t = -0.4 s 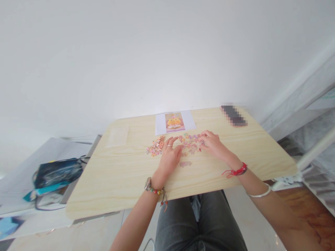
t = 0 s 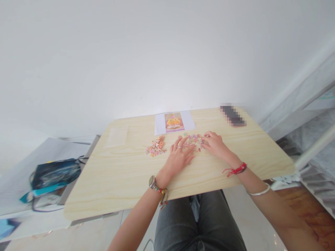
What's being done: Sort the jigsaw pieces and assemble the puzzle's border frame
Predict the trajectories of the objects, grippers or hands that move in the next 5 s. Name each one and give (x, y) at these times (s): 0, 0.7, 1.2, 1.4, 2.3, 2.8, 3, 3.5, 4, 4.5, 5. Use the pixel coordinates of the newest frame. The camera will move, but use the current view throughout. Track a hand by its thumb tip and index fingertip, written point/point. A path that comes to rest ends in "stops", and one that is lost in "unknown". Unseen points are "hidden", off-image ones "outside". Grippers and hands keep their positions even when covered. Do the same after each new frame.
left hand: (192, 156)/(195, 148) (191, 156)/(194, 150) (186, 153)/(189, 148) (186, 153)/(189, 147) (153, 158)/(155, 149) (152, 162)/(154, 155) (151, 162)/(153, 154) (151, 162)/(153, 152) (151, 162)/(152, 152) (174, 156)/(176, 149) (170, 155)/(171, 154)
right hand: (203, 144)/(200, 141) (203, 143)/(203, 143) (211, 144)/(210, 143) (211, 148)/(210, 147) unknown

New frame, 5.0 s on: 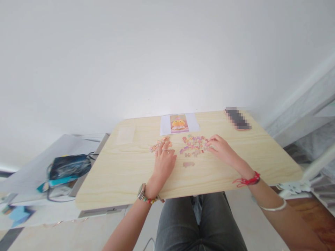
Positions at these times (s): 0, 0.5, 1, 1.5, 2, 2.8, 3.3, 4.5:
small pink-orange jigsaw piece: hidden hidden hidden hidden hidden hidden (201, 139) (195, 164)
left hand: (174, 155)/(175, 154) (153, 161)/(153, 161) (154, 156)/(155, 157) (177, 156)/(178, 154) (182, 166)/(184, 162) (185, 166)/(187, 164) (187, 169)/(189, 163) (190, 173)/(192, 167)
right hand: (208, 148)/(206, 148) (185, 156)/(185, 160) (169, 151)/(171, 151) (209, 149)/(206, 150) (201, 146)/(199, 146) (200, 146)/(201, 146) (200, 148)/(201, 145) (196, 166)/(197, 165)

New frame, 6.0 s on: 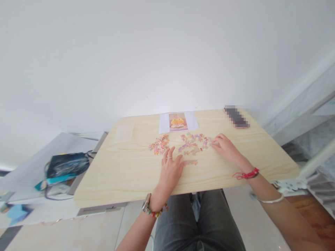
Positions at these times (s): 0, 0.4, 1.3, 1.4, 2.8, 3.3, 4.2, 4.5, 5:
left hand: (182, 162)/(182, 157) (182, 162)/(183, 158) (182, 157)/(184, 152) (181, 154)/(183, 150) (178, 154)/(182, 151) (179, 154)/(182, 152) (178, 154)/(181, 153) (178, 155)/(181, 152) (182, 155)/(184, 152)
right hand: (214, 145)/(211, 145) (201, 138)/(199, 139) (207, 136)/(204, 134) (205, 135)/(202, 134) (215, 142)/(212, 142) (212, 140)/(212, 142) (207, 141)/(205, 142) (196, 141)/(190, 140) (194, 142)/(194, 142)

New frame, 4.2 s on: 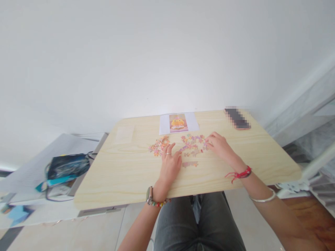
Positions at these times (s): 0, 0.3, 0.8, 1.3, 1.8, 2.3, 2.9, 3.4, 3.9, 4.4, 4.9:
small tan jigsaw edge piece: hidden hidden (192, 138) (198, 156) (203, 161) stops
left hand: (178, 156)/(181, 154) (178, 156)/(182, 154) (182, 157)/(184, 154) (195, 162)/(196, 160) (197, 164)/(198, 161) (195, 167)/(198, 166) (196, 167)/(197, 168) (191, 164)/(192, 163) (184, 168)/(187, 165) (190, 169)/(193, 166) (187, 167)/(190, 165)
right hand: (208, 142)/(205, 144) (196, 142)/(191, 142) (194, 143)/(194, 143) (201, 162)/(197, 159) (205, 164)/(204, 164) (203, 164)/(204, 165) (205, 166)/(201, 168) (214, 145)/(212, 144) (215, 141)/(215, 144) (210, 156)/(210, 157) (215, 144)/(216, 145)

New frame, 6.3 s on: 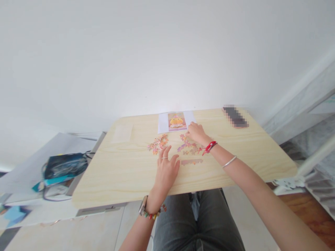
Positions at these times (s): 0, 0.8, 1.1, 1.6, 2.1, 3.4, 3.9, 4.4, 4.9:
small green jigsaw edge piece: hidden hidden (190, 145) (206, 155) (205, 160) (205, 160) (205, 160) (205, 160) hidden
small gray-green jigsaw piece: hidden hidden hidden hidden hidden (214, 141) (212, 139) (207, 160) (206, 162)
left hand: (177, 160)/(179, 157) (178, 161)/(179, 158) (179, 161)/(180, 158) (180, 165)/(184, 164) (179, 167)/(184, 163) (177, 165)/(180, 161) (176, 165)/(179, 162) (184, 168)/(188, 164) (198, 172)/(203, 164)
right hand: (186, 133)/(188, 133) (190, 149)/(192, 147) (191, 149)/(191, 148) (207, 159)/(206, 158) (206, 161)/(206, 162) (217, 146)/(213, 144) (214, 140)/(215, 142) (207, 165)/(207, 165) (206, 164)/(207, 165)

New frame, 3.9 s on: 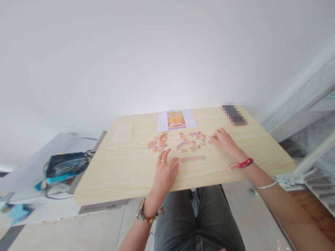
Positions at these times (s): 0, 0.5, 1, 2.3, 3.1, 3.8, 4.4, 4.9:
small gray-green jigsaw piece: (211, 137) (206, 158) stops
left hand: (175, 163)/(178, 160) (183, 166)/(188, 161) (197, 169)/(202, 161) (199, 168)/(202, 160) (191, 165)/(194, 156) (181, 160)/(183, 161) (182, 159)/(183, 159) (176, 159)/(177, 154)
right hand: (213, 138)/(214, 140) (206, 162)/(206, 162) (205, 161)/(206, 162) (205, 161)/(207, 165) (206, 160)/(204, 161) (205, 161)/(203, 159) (205, 159)/(203, 157) (213, 151)/(211, 153)

